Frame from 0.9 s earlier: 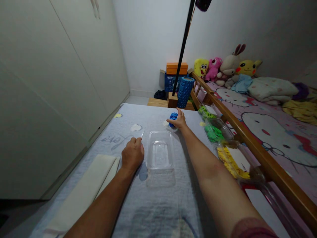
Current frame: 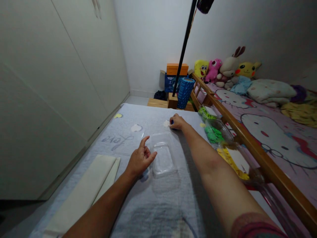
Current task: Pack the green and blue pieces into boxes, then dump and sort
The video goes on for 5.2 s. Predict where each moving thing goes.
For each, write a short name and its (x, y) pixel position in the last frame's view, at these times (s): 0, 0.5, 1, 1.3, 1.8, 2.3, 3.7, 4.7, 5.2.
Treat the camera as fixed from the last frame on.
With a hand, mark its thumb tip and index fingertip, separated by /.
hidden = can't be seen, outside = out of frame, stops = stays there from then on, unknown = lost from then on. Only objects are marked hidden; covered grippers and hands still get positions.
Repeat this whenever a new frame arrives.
clear plastic box: (161, 155) (157, 152) (156, 151) (158, 152) (156, 153) (156, 152) (161, 157) stops
bunch of blue snowflake pieces: (172, 122) (175, 127) (175, 133) (177, 144) (194, 177) stops
blue snowflake piece: hidden hidden hidden hidden hidden hidden (166, 156) (160, 164) (160, 164)
blue snowflake piece: hidden hidden hidden hidden hidden hidden hidden (195, 154) (167, 156)
left hand: (155, 152)/(150, 137) (147, 151)/(148, 142) (147, 150)/(148, 144) (148, 150)/(150, 145) (148, 150)/(149, 145) (150, 149)/(145, 136) (154, 164)/(150, 154) (149, 166)/(145, 153) (147, 159)/(145, 150)
right hand: (171, 127)/(170, 124) (170, 127)/(171, 118) (172, 133)/(171, 129) (173, 141)/(174, 138) (180, 141)/(177, 137) (180, 137)/(176, 135) (168, 157)/(165, 153) (197, 155)/(196, 153) (173, 157)/(170, 154)

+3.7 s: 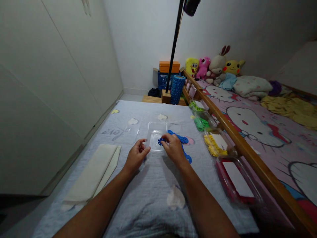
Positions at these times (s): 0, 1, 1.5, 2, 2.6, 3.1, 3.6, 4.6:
blue snowflake piece: (161, 141) (156, 148) (156, 148) (156, 148) (156, 148) (156, 148) hidden hidden
blue snowflake piece: hidden (185, 140) (162, 140) (159, 145) (159, 145) (159, 145) hidden hidden
blue snowflake piece: hidden hidden hidden hidden hidden (182, 136) (158, 145) hidden
left hand: (150, 147)/(147, 141) (146, 148)/(142, 140) (145, 144)/(142, 138) (145, 144)/(143, 138) (146, 145)/(144, 138) stops
right hand: (162, 141)/(160, 139) (187, 140)/(187, 140) (166, 141)/(164, 139) (169, 140)/(165, 138) (183, 138)/(182, 133) (184, 134)/(184, 135) (160, 144)/(157, 145) (183, 141)/(183, 138)

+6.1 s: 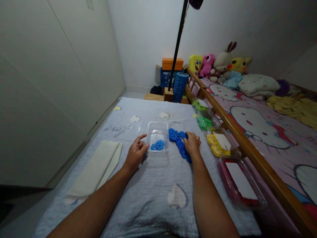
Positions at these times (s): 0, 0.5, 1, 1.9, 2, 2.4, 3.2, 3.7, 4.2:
blue snowflake piece: (184, 136) (183, 135) (161, 143) hidden hidden hidden hidden hidden hidden
blue snowflake piece: hidden hidden hidden (182, 133) (175, 132) (160, 143) hidden hidden hidden
blue snowflake piece: hidden hidden hidden hidden hidden hidden (183, 136) (161, 140) hidden
right hand: (185, 138)/(185, 133) (186, 135)/(185, 134) (168, 140)/(165, 140) (184, 133)/(183, 132) (178, 133)/(178, 131) (164, 141)/(161, 141) (183, 137)/(183, 133) (165, 138)/(164, 138) (177, 136)/(175, 134)

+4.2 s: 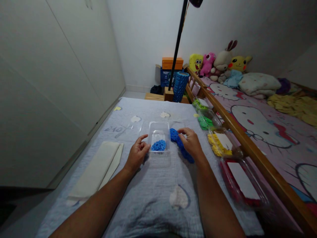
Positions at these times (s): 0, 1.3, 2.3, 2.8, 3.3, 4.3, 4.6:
right hand: (178, 136)/(176, 134) (182, 140)/(183, 140) (179, 137)/(179, 135) (176, 142)/(177, 139) (179, 140)/(181, 140) (180, 136)/(178, 136) (178, 143)/(180, 139)

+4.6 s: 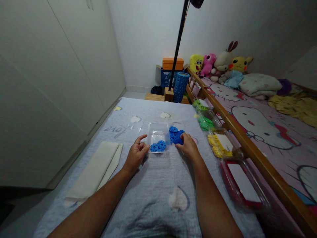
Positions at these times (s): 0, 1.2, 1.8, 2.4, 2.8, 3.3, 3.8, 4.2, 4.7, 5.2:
blue snowflake piece: hidden hidden (180, 140) (163, 142) (162, 142) hidden hidden hidden hidden hidden
blue snowflake piece: hidden hidden hidden hidden hidden (178, 140) (169, 138) (162, 144) hidden hidden
right hand: (178, 143)/(180, 140) (177, 137)/(174, 134) (179, 141)/(179, 139) (166, 139)/(165, 140) (181, 136)/(178, 135) (177, 142)/(177, 140) (171, 137)/(171, 135) (164, 142)/(163, 141) (180, 139)/(179, 136) (178, 142)/(180, 139)

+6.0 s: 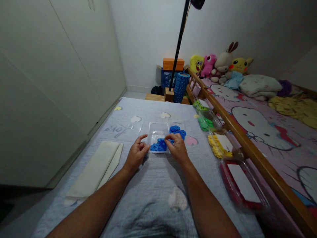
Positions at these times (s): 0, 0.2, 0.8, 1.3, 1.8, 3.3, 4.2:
blue snowflake piece: hidden hidden hidden (179, 133) (175, 134) (161, 135) hidden
right hand: (167, 140)/(166, 140) (174, 136)/(170, 135) (175, 131)/(173, 129) (181, 135)/(178, 133) (178, 133)/(179, 136) (182, 135)/(182, 131) (171, 133)/(169, 132)

